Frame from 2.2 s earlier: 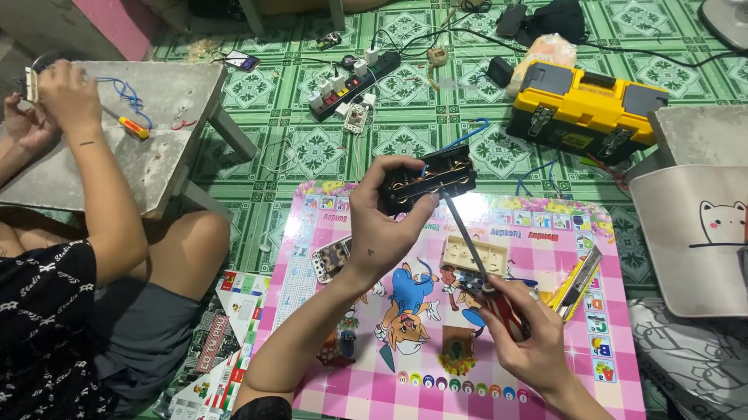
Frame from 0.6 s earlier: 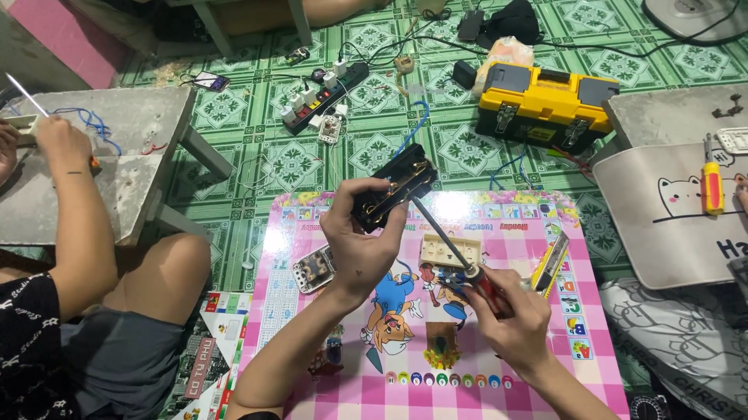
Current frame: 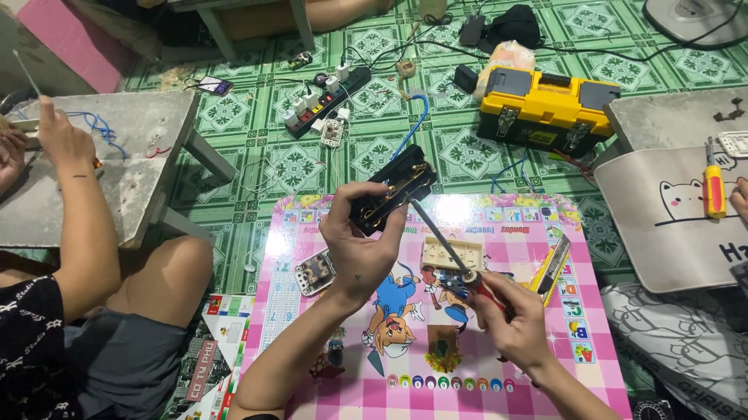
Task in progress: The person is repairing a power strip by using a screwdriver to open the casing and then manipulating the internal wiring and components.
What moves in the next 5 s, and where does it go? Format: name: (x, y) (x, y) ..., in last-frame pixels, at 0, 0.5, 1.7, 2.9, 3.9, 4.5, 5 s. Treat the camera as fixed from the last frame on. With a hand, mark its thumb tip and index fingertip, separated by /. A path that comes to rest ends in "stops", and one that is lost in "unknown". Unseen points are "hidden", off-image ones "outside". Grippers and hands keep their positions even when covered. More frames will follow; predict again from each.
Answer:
right hand: (475, 302)/(469, 276) (468, 300)/(485, 278) (465, 306)/(485, 275) (470, 306)/(490, 275) (493, 295)/(475, 287) (476, 317)/(475, 277) (487, 308)/(492, 280)

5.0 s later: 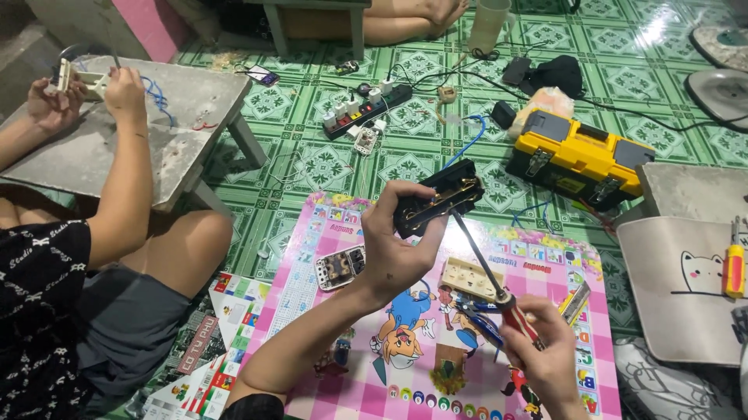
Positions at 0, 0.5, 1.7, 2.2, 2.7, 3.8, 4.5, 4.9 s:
left hand: (441, 219)/(430, 197) (444, 219)/(433, 198) (443, 218)/(428, 192) (445, 219)/(429, 191) (457, 221)/(431, 194) (457, 221)/(432, 197) (461, 223)/(445, 201) (461, 224)/(444, 201)
right hand: (504, 335)/(513, 309) (504, 332)/(518, 312) (502, 324)/(529, 308) (506, 318)/(537, 312) (508, 320)/(540, 312) (492, 329)/(513, 311) (503, 317)/(535, 312) (501, 326)/(527, 310)

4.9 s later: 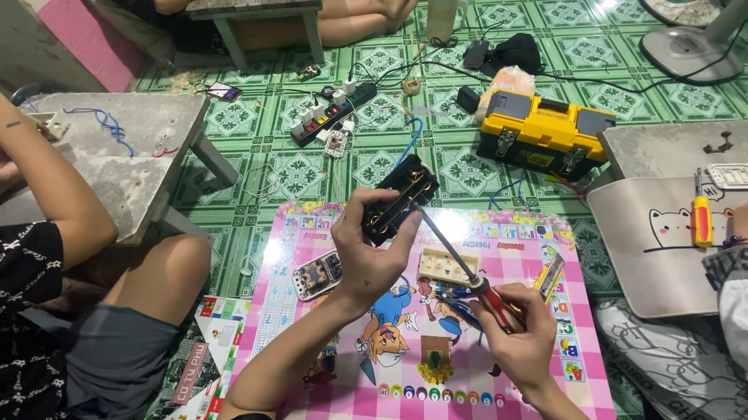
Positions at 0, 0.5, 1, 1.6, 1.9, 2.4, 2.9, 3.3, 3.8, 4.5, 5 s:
left hand: (416, 217)/(395, 197) (417, 217)/(397, 196) (399, 218)/(397, 201) (399, 217)/(395, 192) (396, 225)/(394, 200) (399, 219)/(397, 194) (404, 222)/(398, 195) (401, 224)/(395, 198) (398, 226)/(393, 199) stops
right hand: (478, 311)/(499, 292) (481, 301)/(504, 290) (473, 316)/(486, 296) (471, 322)/(481, 297) (480, 311)/(492, 287) (477, 327)/(479, 289) (479, 313)/(489, 290) (481, 316)/(487, 292) (484, 327)/(482, 297) (483, 310)/(464, 302) (488, 311)/(492, 290)

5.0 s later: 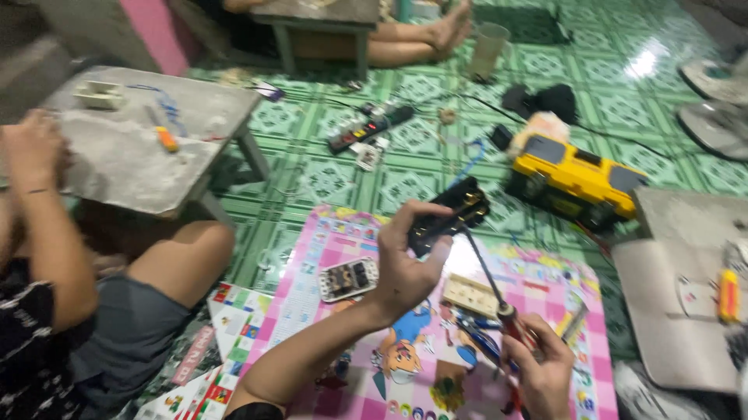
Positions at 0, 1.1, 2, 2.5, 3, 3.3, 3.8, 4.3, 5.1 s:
black power strip socket with blue wires: (450, 216) (453, 214) (449, 213) (452, 216) (453, 219) (453, 219) (451, 215) (450, 215) (427, 188)
long screwdriver with red and white handle: (500, 301) (494, 301) (497, 298) (498, 301) (499, 303) (500, 305) (503, 304) (502, 303) (486, 323)
left hand: (445, 240)/(449, 218) (447, 238)/(453, 213) (445, 235)/(451, 212) (447, 241)/(454, 219) (448, 241)/(455, 219) (448, 242)/(456, 220) (450, 237)/(454, 213) (452, 239)/(454, 215) (434, 223)/(418, 178)
right hand: (508, 344)/(514, 323) (496, 341)/(501, 333) (500, 340)/(504, 333) (504, 343)/(504, 335) (506, 344)/(506, 334) (506, 343)/(506, 333) (510, 337)/(512, 325) (509, 334)/(509, 323) (490, 339)/(486, 327)

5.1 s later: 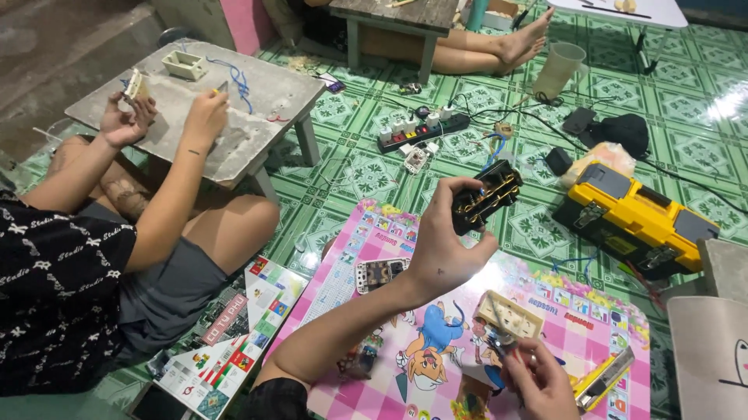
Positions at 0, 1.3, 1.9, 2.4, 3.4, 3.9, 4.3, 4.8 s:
black power strip socket with blue wires: (486, 196) (523, 224) (540, 272) (552, 298) (561, 300) (553, 305) (548, 304) (547, 304)
long screwdriver with red and white handle: (512, 344) (457, 379) stops
left hand: (486, 232)/(479, 185) (493, 249)/(523, 204) (484, 283)/(529, 232) (481, 306)/(501, 293) (524, 260)/(552, 257) (562, 309)/(567, 310) (557, 259)/(561, 263) (555, 282)/(558, 283)
right hand: (511, 361)/(509, 349) (550, 282)/(630, 214) (548, 303)/(560, 255) (552, 325)/(560, 296) (592, 328)/(561, 311) (566, 330)/(539, 298) (542, 337)/(540, 295) (541, 337)/(549, 300)

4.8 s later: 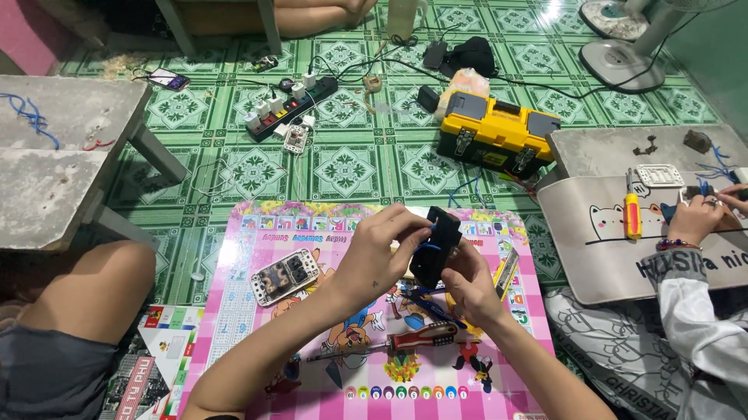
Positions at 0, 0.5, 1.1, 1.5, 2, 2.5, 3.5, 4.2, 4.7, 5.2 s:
black power strip socket with blue wires: (435, 247) (431, 256) (430, 254) (427, 256) (427, 255) (421, 254) (419, 256) (430, 252) (448, 251) (458, 240)
left hand: (426, 229)/(430, 229) (425, 232)/(430, 232) (427, 229)/(432, 223) (428, 234)/(422, 223) (408, 240)/(410, 225) (399, 240)/(402, 225) (396, 235)/(401, 215) (413, 236)/(415, 238) (357, 296)/(356, 284) (319, 341)/(320, 337)
right hand: (445, 276)/(443, 240) (434, 284)/(433, 247) (429, 282)/(433, 249) (423, 288)/(429, 251) (430, 281)/(430, 246) (429, 283)/(429, 247) (425, 282)/(428, 248) (429, 273)/(437, 240) (443, 275)/(453, 248) (454, 268)/(464, 241)

